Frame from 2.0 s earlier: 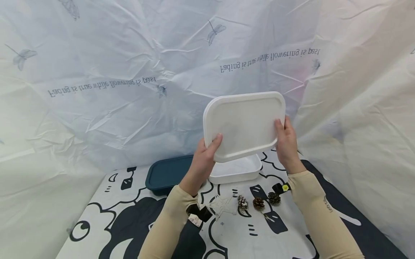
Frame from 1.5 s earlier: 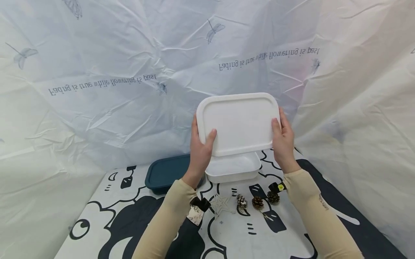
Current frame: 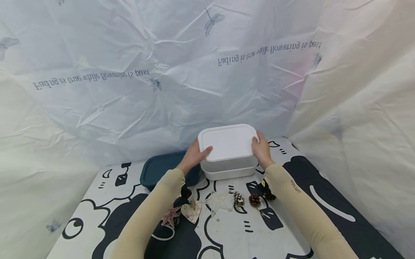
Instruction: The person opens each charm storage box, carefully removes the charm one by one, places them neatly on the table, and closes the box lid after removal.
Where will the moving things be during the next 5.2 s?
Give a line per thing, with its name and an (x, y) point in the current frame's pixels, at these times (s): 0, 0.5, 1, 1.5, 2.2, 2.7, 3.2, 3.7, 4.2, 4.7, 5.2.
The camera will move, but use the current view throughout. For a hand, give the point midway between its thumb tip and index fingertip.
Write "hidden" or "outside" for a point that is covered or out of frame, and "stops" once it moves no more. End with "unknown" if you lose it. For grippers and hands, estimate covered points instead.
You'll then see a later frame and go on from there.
white box lid: (228, 142) (227, 147) (226, 150) (226, 152) (227, 153) (227, 155) (228, 156) (228, 156) (231, 157) stops
white storage box: (229, 165) (229, 165) (229, 165) (229, 165) (229, 165) (229, 165) (229, 165) (229, 165) (234, 172) stops
left hand: (209, 140) (208, 147) (207, 151) (206, 153) (205, 155) (205, 157) (206, 157) (218, 168) (221, 172) stops
right hand: (260, 133) (257, 138) (256, 141) (256, 143) (257, 145) (257, 147) (257, 148) (257, 148) (260, 149) (261, 149) unknown

